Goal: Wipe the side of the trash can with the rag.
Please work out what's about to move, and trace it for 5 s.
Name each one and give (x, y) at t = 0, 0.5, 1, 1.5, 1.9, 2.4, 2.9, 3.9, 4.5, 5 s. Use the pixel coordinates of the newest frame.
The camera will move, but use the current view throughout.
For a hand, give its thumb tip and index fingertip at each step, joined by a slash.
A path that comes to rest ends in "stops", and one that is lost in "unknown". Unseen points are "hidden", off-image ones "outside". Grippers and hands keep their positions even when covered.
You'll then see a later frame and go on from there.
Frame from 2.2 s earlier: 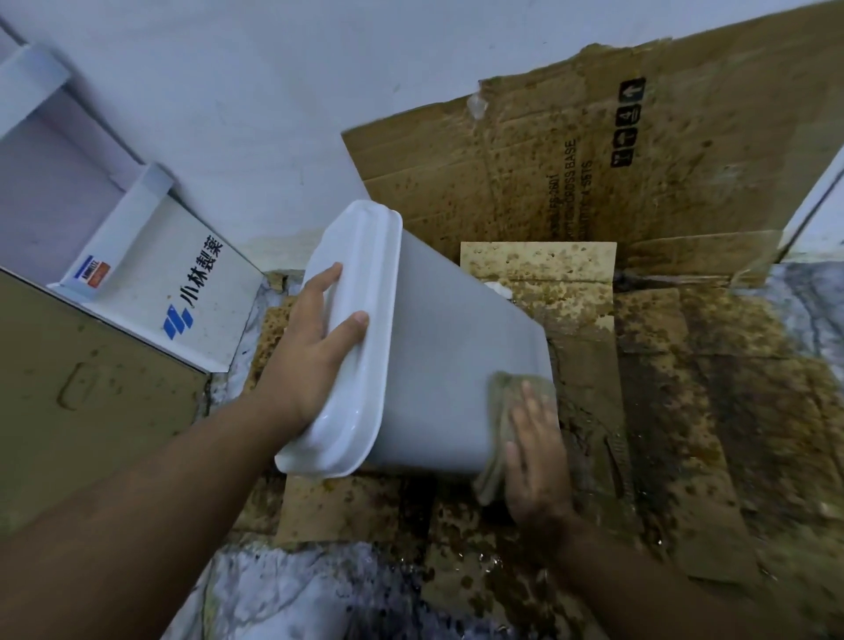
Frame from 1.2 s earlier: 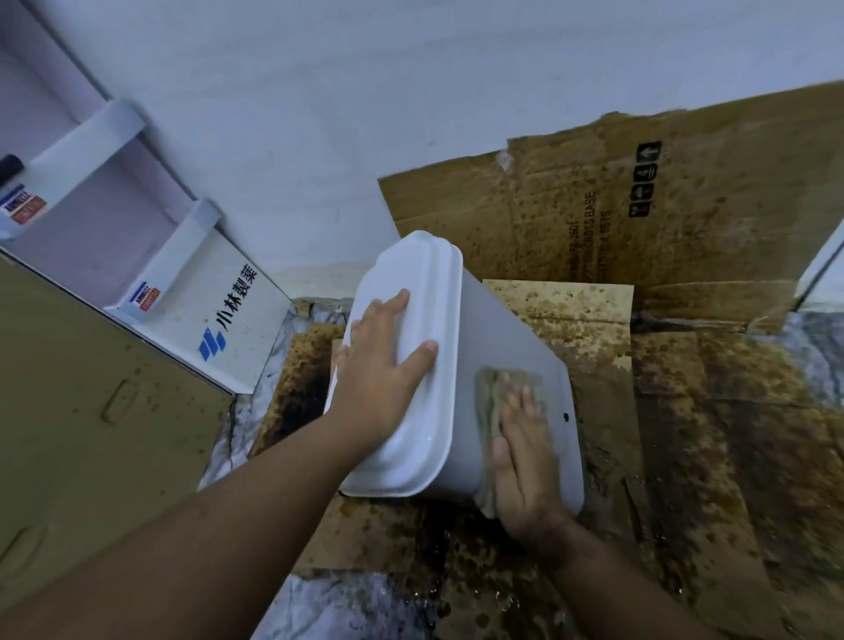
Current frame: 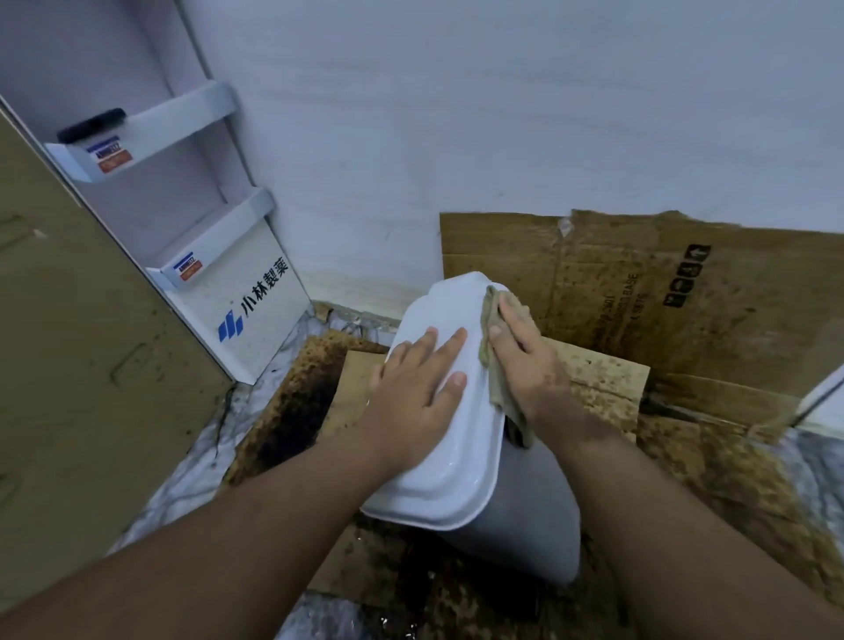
gray trash can with white lid: (472, 422) (477, 416) (490, 416) (497, 427) (515, 435) (515, 427) (573, 459) (587, 492) (602, 493) (606, 489)
olive-beige rag: (502, 363) (503, 323) (538, 511) (562, 554) (559, 575) (566, 580) (733, 577) (599, 465) (599, 449) (605, 447)
left hand: (457, 371)/(461, 329) (459, 370)/(461, 327) (460, 369)/(459, 328) (454, 369)/(450, 329) (481, 406)/(474, 346) (532, 518)/(497, 371) (617, 464)/(524, 291) (515, 354)/(494, 316) (538, 395)/(513, 319) (540, 395)/(530, 321)
right hand: (494, 327)/(498, 295) (505, 291)/(496, 275) (544, 511)/(549, 476) (540, 571)/(567, 516) (529, 575)/(578, 532) (539, 584)/(586, 516) (691, 572)/(713, 508) (603, 446)/(637, 392) (577, 450)/(579, 374) (624, 441)/(625, 384)

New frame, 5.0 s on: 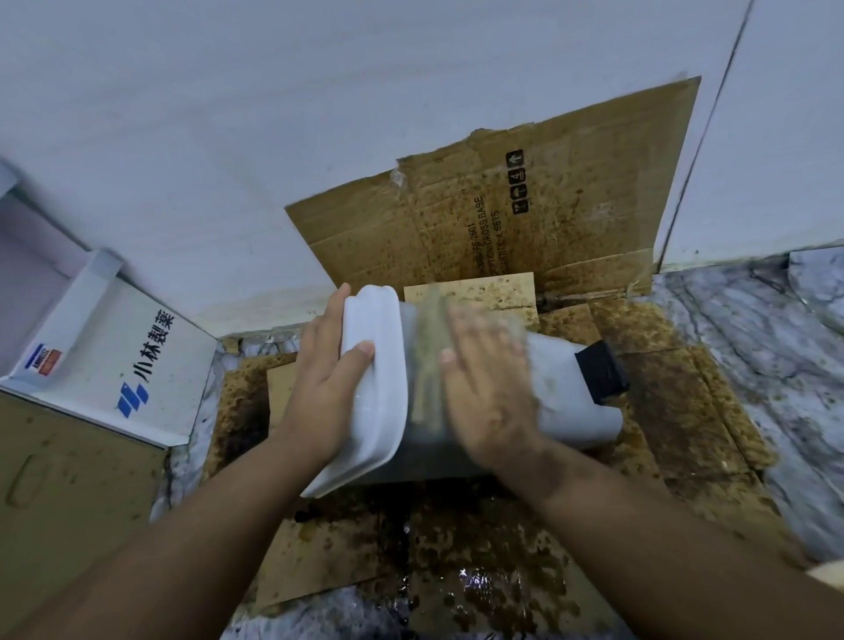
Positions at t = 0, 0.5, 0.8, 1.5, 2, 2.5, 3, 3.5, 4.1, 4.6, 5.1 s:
gray trash can with white lid: (455, 393) (446, 392) (453, 390) (453, 395) (464, 381) (449, 371) (441, 380) (452, 380) (448, 369) (437, 365) (438, 362)
olive-beige rag: (451, 359) (479, 357) (494, 356) (537, 361) (534, 319) (473, 340) (447, 287) (492, 358) (525, 370) (544, 374) (551, 362)
left hand: (364, 341)/(348, 280) (360, 341)/(340, 287) (367, 338)/(345, 283) (395, 337)/(366, 278) (431, 331)/(418, 270) (418, 318)/(402, 265) (396, 328)/(373, 275) (357, 313)/(360, 286) (373, 296)/(342, 252) (366, 286)/(333, 248) (416, 357)/(346, 253)
right hand: (453, 348)/(457, 300) (473, 354)/(478, 307) (500, 349)/(495, 313) (545, 350)/(540, 316) (542, 308)/(520, 299) (470, 319)/(469, 267) (452, 259)/(423, 256) (490, 358)/(489, 318) (503, 401)/(524, 343) (521, 395)/(557, 346) (531, 370)/(575, 320)

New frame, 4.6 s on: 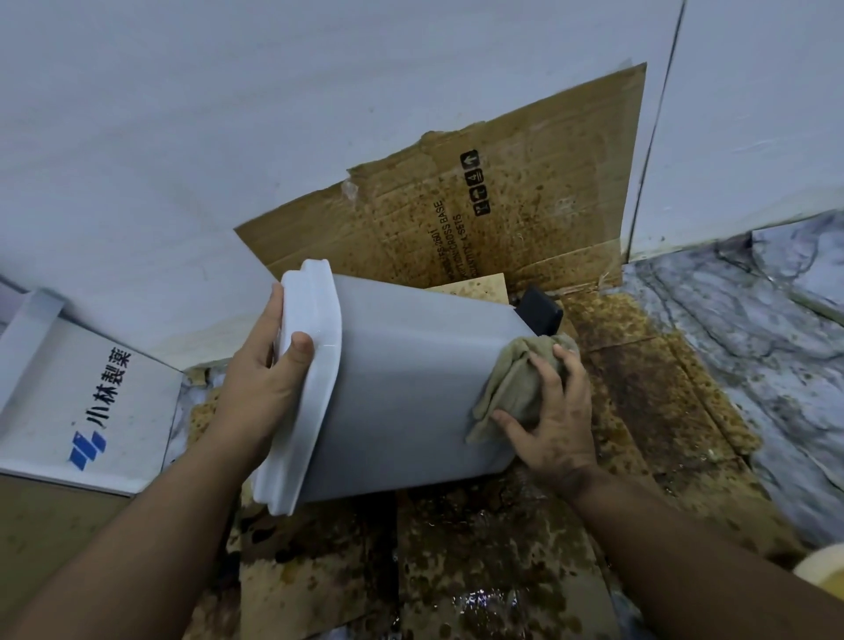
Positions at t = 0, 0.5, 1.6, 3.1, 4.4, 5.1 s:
gray trash can with white lid: (398, 389) (403, 383) (433, 485) (425, 487) (443, 468) (434, 472)
olive-beige rag: (518, 383) (525, 369) (481, 406) (540, 473) (439, 511) (435, 495)
left hand: (307, 314)/(275, 272) (374, 384)/(289, 276) (350, 410)/(312, 353) (366, 416)/(334, 350) (374, 398)/(349, 333) (371, 399)/(347, 335)
right hand: (496, 408)/(529, 352) (505, 380)/(546, 322) (485, 403)/(485, 364) (543, 476)/(544, 440) (437, 560)/(430, 471) (416, 523)/(424, 436)

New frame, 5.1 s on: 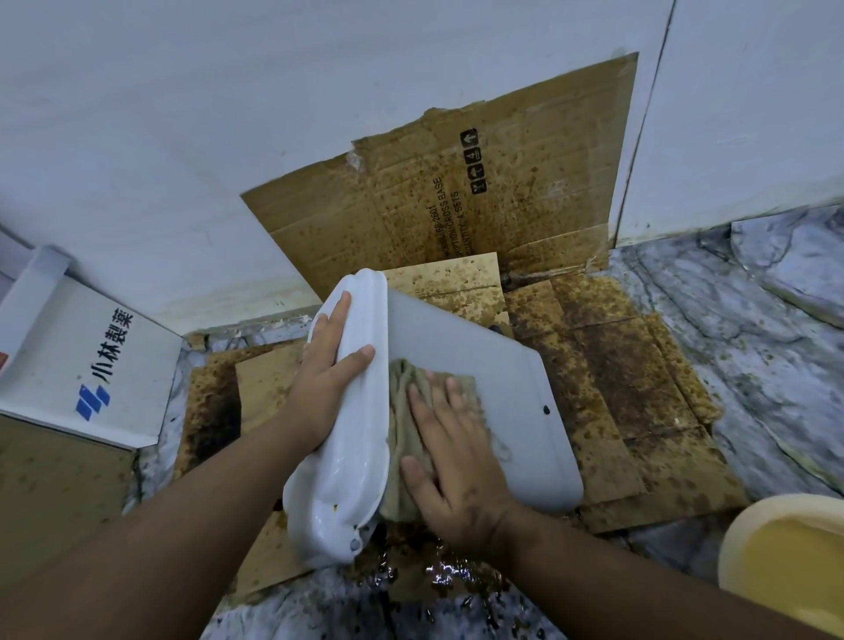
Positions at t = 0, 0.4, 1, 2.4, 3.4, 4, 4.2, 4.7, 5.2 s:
gray trash can with white lid: (425, 412) (412, 411) (426, 417) (412, 408) (432, 407) (427, 403) (430, 408) (446, 424) (446, 431)
olive-beige rag: (425, 429) (485, 435) (414, 490) (418, 446) (445, 490) (446, 489) (446, 482) (444, 471) (507, 471)
left hand: (371, 343)/(350, 289) (359, 328)/(354, 283) (406, 331)/(387, 286) (379, 333)/(370, 288) (430, 323)/(402, 280) (413, 325)/(388, 284) (409, 326)/(386, 284) (393, 378)/(384, 337) (385, 545)/(365, 383)
right hand: (407, 449)/(416, 381) (497, 413)/(473, 404) (409, 477)/(430, 410) (418, 442)/(416, 381) (413, 506)/(465, 410) (431, 505)/(467, 410) (431, 500)/(466, 417) (442, 463)/(457, 389) (505, 479)/(508, 421)

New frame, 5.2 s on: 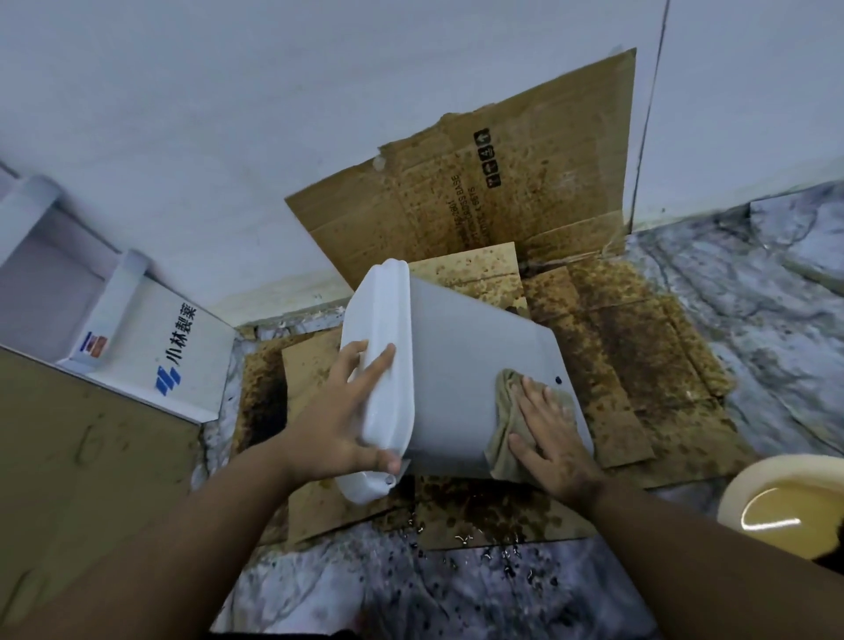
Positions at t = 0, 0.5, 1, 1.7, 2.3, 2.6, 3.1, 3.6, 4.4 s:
gray trash can with white lid: (455, 380) (456, 379) (453, 381) (498, 395) (501, 373) (477, 352) (442, 344) (455, 340) (464, 338)
olive-beige rag: (514, 425) (561, 438) (570, 409) (527, 379) (461, 347) (422, 330) (409, 331) (393, 316) (425, 327)
left hand: (406, 463)/(389, 344) (398, 511)/(386, 349) (395, 380)/(365, 283) (444, 352)/(395, 267) (441, 364)/(422, 259) (398, 326)/(372, 258) (349, 322)/(338, 272) (367, 336)/(353, 275) (394, 293)/(373, 245)
right hand: (511, 430)/(516, 384) (553, 451)/(571, 414) (560, 377)/(571, 362) (513, 384)/(534, 325) (431, 370)/(421, 311) (398, 346)/(384, 298) (401, 344)/(394, 320) (376, 303)/(375, 270) (401, 352)/(406, 291)

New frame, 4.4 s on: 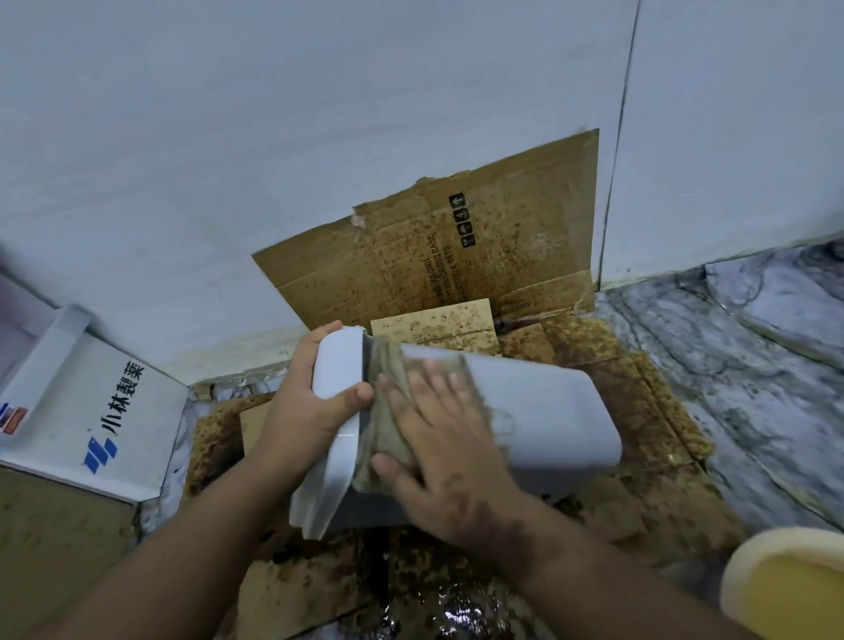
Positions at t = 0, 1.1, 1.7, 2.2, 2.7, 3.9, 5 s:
gray trash can with white lid: (451, 429) (432, 428) (449, 435) (459, 433) (435, 429) (438, 454) (442, 471)
olive-beige rag: (406, 412) (539, 397) (537, 369) (515, 371) (487, 373) (531, 352) (534, 374)
left hand: (374, 386)/(348, 319) (351, 367)/(330, 324) (399, 411)/(358, 337) (418, 383)/(366, 322) (430, 369)/(369, 306) (471, 433)/(441, 311) (449, 418)/(414, 325)
right hand: (379, 443)/(384, 369) (509, 412)/(526, 377) (530, 364)/(535, 342) unknown

